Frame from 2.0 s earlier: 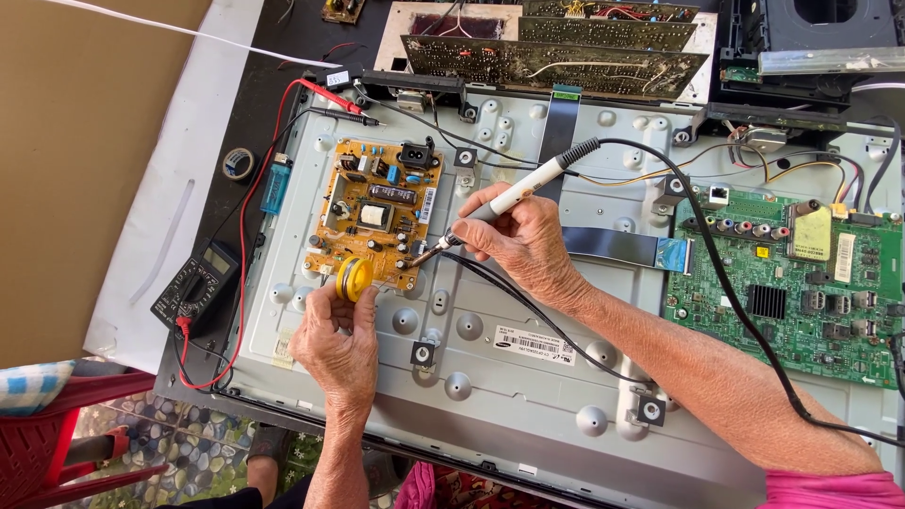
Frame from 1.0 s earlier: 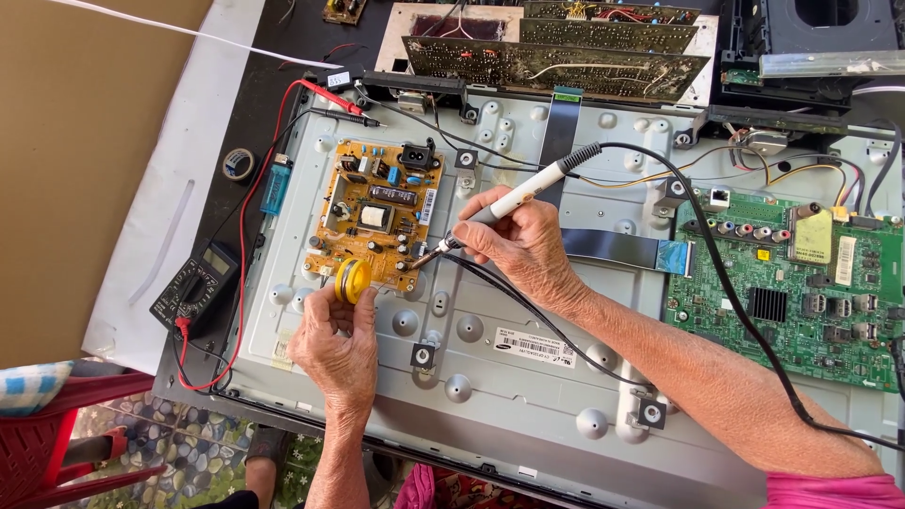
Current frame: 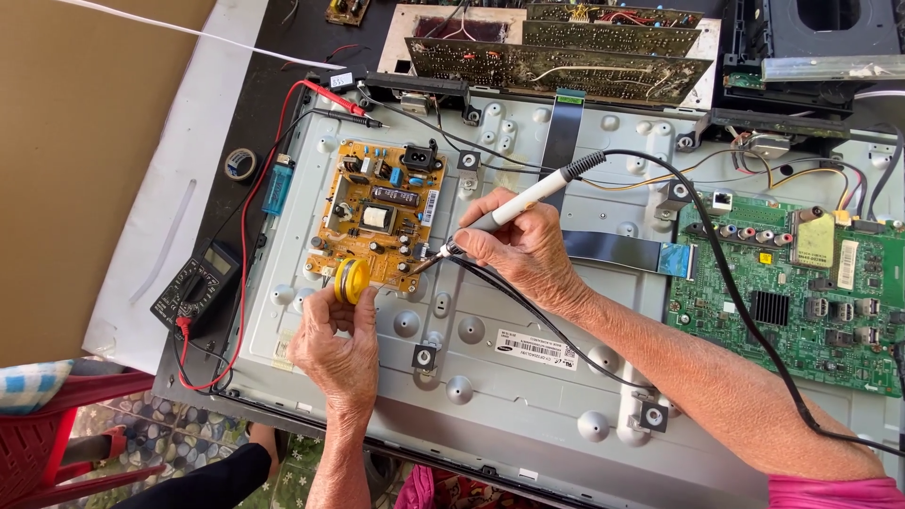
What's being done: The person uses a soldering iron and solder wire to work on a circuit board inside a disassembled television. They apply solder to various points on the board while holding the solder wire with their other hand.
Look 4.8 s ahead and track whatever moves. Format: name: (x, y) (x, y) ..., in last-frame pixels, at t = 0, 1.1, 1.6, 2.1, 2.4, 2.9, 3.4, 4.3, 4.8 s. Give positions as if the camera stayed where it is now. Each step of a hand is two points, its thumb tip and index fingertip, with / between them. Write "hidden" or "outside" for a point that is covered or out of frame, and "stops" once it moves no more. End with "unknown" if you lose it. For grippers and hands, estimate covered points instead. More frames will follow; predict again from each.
yellow spool of solder wire: (352, 280) (350, 282) (351, 280) (352, 279) (350, 281) (347, 280) (349, 260) (355, 269) (347, 266)
left hand: (368, 284)/(346, 292) (367, 287)/(347, 294) (366, 286)/(346, 293) (366, 285)/(346, 292) (363, 287)/(345, 293) (364, 285)/(342, 289) (361, 264)/(342, 269) (369, 272)/(343, 272) (353, 271)/(339, 268)

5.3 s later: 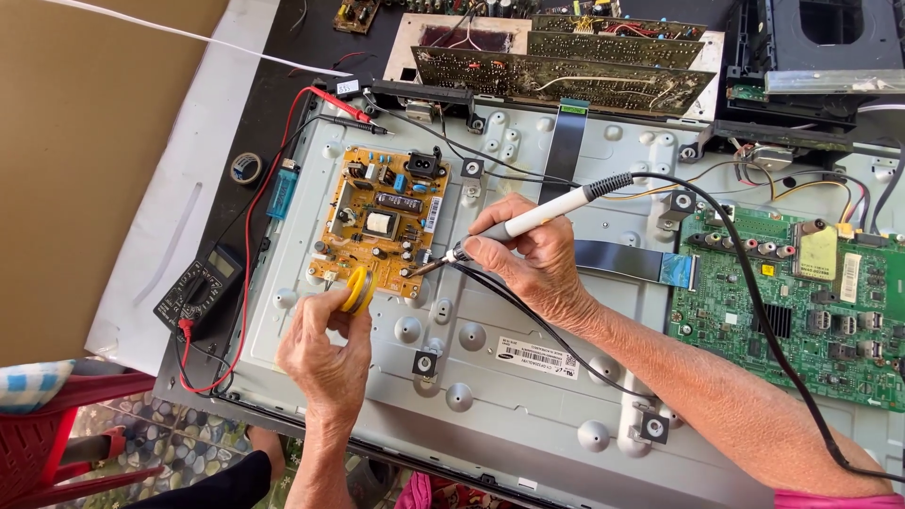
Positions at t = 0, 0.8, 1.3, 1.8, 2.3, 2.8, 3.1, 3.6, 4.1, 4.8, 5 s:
yellow spool of solder wire: (359, 290) (369, 284) (370, 281) (371, 269) (382, 261) (349, 269) (364, 299) (380, 305) stops
left hand: (360, 293)/(351, 293) (370, 291)/(361, 288) (370, 291)/(362, 285) (368, 279)/(361, 273) (373, 261)/(374, 258) (359, 284)/(341, 270) (364, 318)/(364, 299) (377, 320)/(375, 314) (389, 328)/(384, 311) (385, 319)/(374, 312) (383, 323)/(372, 318)

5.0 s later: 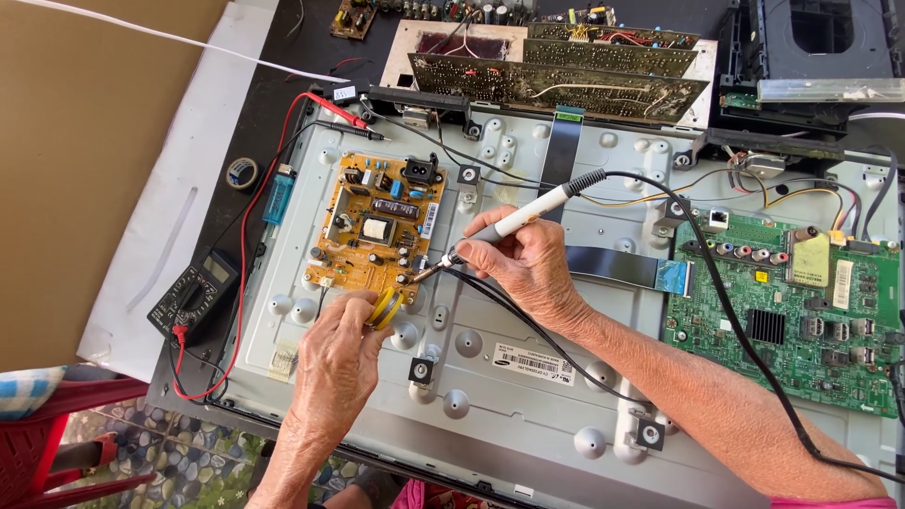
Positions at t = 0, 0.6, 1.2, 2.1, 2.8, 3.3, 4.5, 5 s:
yellow spool of solder wire: (385, 308) (382, 305) (344, 317) (338, 330) (330, 265) (337, 294) (362, 312) (359, 310)
left hand: (381, 327)/(370, 321) (362, 324)/(367, 315) (342, 326)/(351, 309) (328, 329)/(344, 318) (324, 267)/(327, 255) (333, 297)/(331, 279) (363, 315)/(363, 305) (355, 311)/(360, 303)
right hand: (458, 249)/(467, 241) (457, 250)/(468, 241) (461, 250)/(469, 242) (463, 247)/(472, 240) (461, 247)/(474, 239) (464, 244)/(475, 238) (459, 245)/(470, 238) (472, 232)/(480, 228)

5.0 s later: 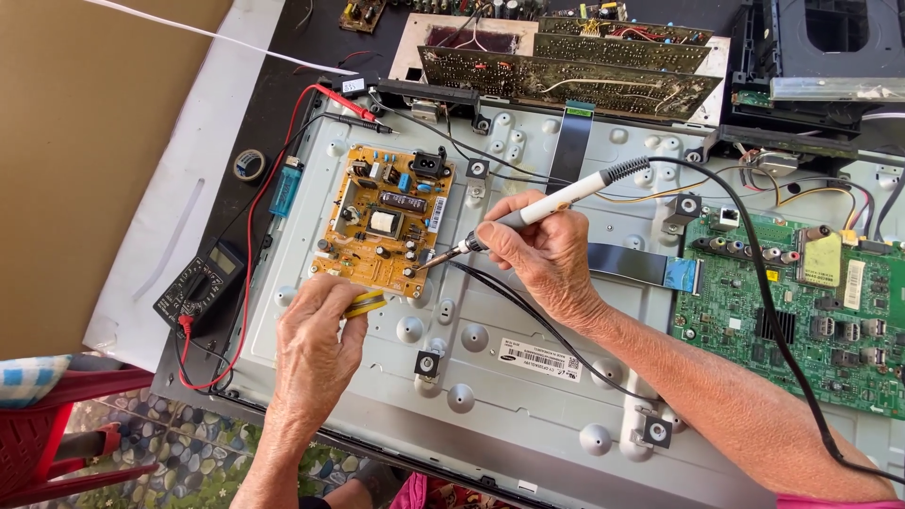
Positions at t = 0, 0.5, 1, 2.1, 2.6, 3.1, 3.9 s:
white and grey soldering iron: (537, 211) (547, 208) (546, 212) (533, 215) (505, 234) (512, 231) (523, 229)
left hand: (360, 304)/(366, 295) (360, 264)/(384, 275) (386, 242)/(401, 249) (404, 226)/(410, 247) (401, 226)/(407, 246) (385, 251)/(400, 269) (385, 261)/(387, 274)
right hand: (480, 226)/(488, 222) (487, 223)/(495, 216) (488, 227)/(497, 221) (477, 237)/(485, 229) (447, 252)/(454, 241) (451, 250)/(457, 241) (458, 243)/(465, 238)

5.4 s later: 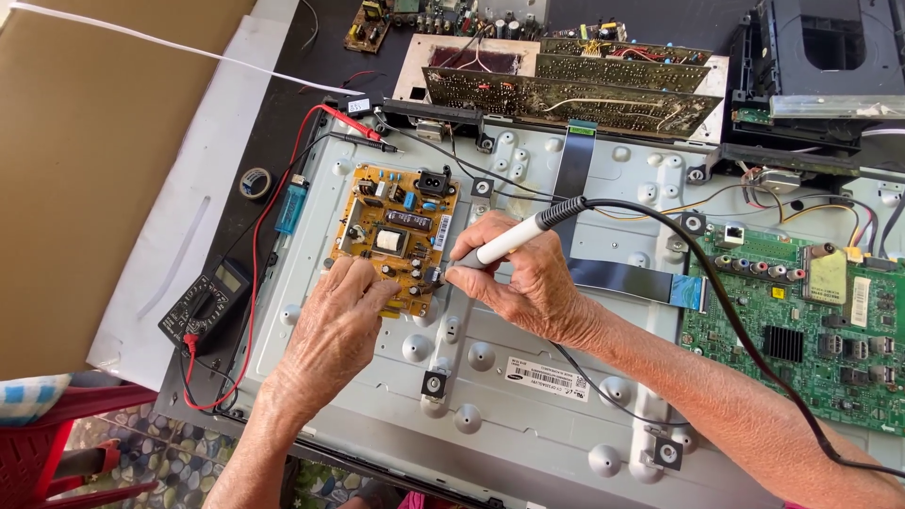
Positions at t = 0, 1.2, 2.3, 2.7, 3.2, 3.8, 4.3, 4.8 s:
white and grey soldering iron: (505, 242) (575, 231) (474, 359) (476, 352) (492, 316) (550, 250) (613, 221) (709, 244)
yellow spool of solder wire: (387, 310) (387, 307) (392, 320) (390, 299) (390, 349) (430, 402) (439, 460) (365, 332)
left hand: (379, 299)/(391, 293) (368, 294)/(387, 286) (389, 309)/(406, 300) (401, 295)/(402, 286) (382, 354)/(404, 338) (432, 401)/(446, 389) (437, 447)/(476, 452) (356, 330)/(363, 313)
right hand: (447, 263)/(455, 253) (507, 242)/(513, 257) (492, 355)/(461, 350) (470, 353)/(480, 344) (465, 313)/(475, 312) (489, 270)/(489, 275) (521, 271)/(517, 277) (579, 293)/(575, 292)

